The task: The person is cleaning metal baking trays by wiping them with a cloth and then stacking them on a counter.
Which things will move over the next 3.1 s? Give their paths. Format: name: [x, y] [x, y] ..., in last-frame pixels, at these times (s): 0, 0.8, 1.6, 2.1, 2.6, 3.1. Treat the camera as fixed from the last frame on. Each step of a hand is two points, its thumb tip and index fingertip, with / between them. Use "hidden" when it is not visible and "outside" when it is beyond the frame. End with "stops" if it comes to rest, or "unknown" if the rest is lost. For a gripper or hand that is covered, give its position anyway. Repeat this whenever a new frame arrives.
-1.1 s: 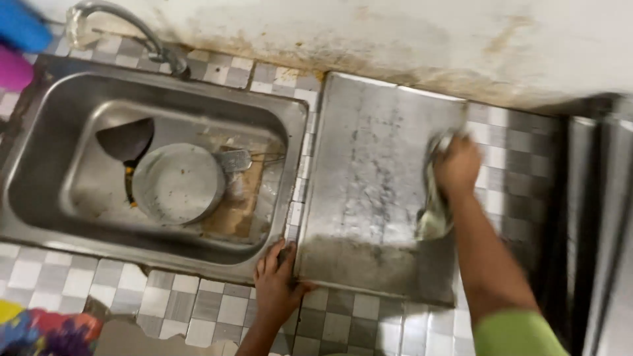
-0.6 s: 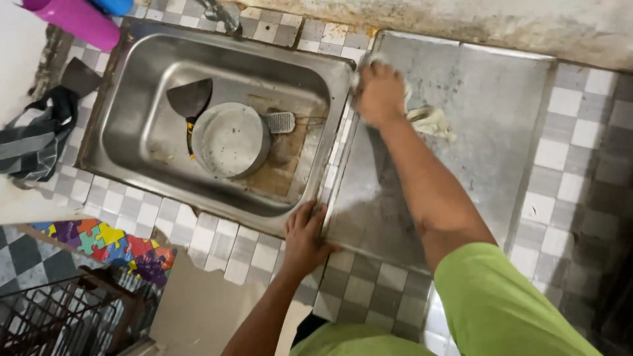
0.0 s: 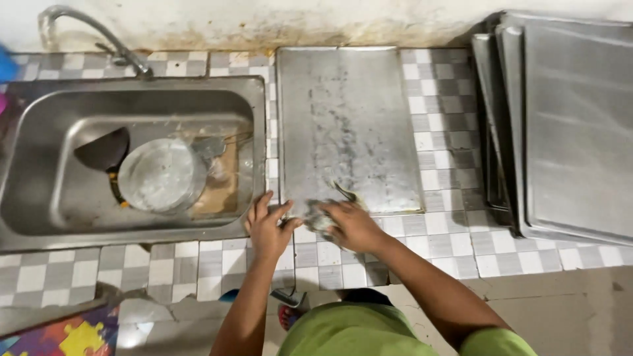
stained metal baking tray: [347, 131] [347, 131] [348, 138] [341, 169] [575, 164] outside
pale gray-green cloth: [326, 216] [396, 176] [443, 219] [378, 318] [477, 327] [448, 266]
left hand: [298, 222]/[290, 203] [303, 217]/[291, 199] [299, 193]/[291, 194] [279, 223]/[265, 212] [467, 209]/[466, 216] [471, 192]/[451, 162]
right hand: [325, 230]/[316, 205] [389, 182]/[391, 165] [405, 215]/[414, 202] [395, 314]/[384, 304] [491, 330]/[482, 307] [441, 282]/[466, 246]

